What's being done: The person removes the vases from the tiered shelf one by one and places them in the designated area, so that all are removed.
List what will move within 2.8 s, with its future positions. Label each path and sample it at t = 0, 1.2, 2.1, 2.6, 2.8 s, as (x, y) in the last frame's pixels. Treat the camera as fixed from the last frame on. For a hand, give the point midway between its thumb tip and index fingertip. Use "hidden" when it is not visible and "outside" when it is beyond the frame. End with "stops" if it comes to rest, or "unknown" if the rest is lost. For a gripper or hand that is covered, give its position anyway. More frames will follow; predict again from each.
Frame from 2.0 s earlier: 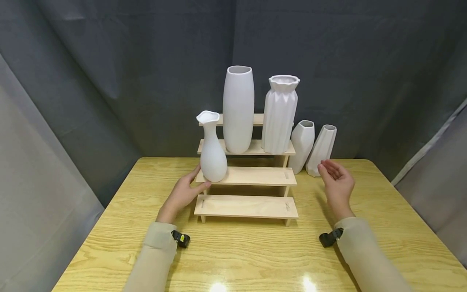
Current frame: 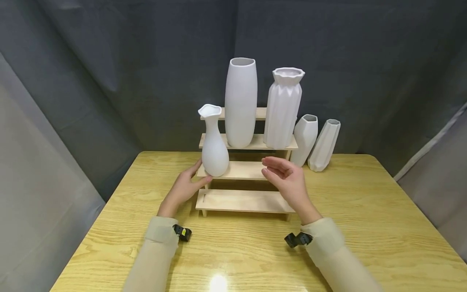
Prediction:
right hand: (270, 165) (239, 154) (228, 145) (221, 142) (219, 142)

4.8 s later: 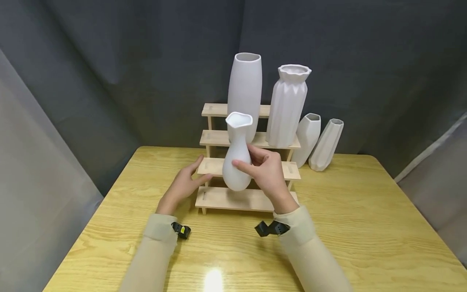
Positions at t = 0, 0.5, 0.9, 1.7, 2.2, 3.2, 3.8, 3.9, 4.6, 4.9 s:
small white narrow-necked vase with flared lip: (238, 157) (246, 158) (255, 157) (274, 159) (291, 160) (308, 162) (321, 161) (322, 161) (326, 159) (324, 157)
right hand: (244, 152) (254, 154) (262, 153) (282, 155) (298, 158) (315, 160) (328, 157) (329, 157) (333, 155) (331, 154)

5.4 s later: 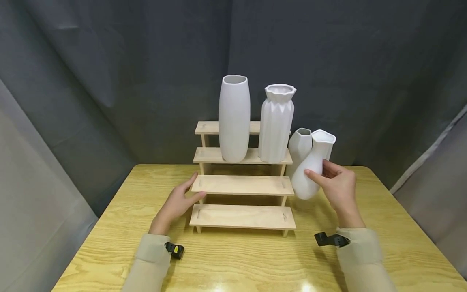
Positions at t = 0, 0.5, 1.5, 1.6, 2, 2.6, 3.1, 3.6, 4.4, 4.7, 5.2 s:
small white narrow-necked vase with flared lip: (311, 168) (309, 167) (300, 172) (299, 172) (297, 172) (294, 171) (292, 168) (293, 168) (289, 177) stops
right hand: (317, 164) (316, 164) (307, 169) (307, 169) (305, 170) (304, 171) (302, 169) (302, 168) (307, 169) stops

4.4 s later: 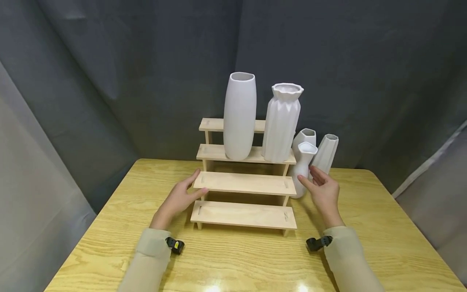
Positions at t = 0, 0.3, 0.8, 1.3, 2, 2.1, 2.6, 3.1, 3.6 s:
right hand: (310, 170) (311, 170) (310, 169) (310, 166) (301, 156) (300, 154) (296, 149) (292, 143) (287, 137)

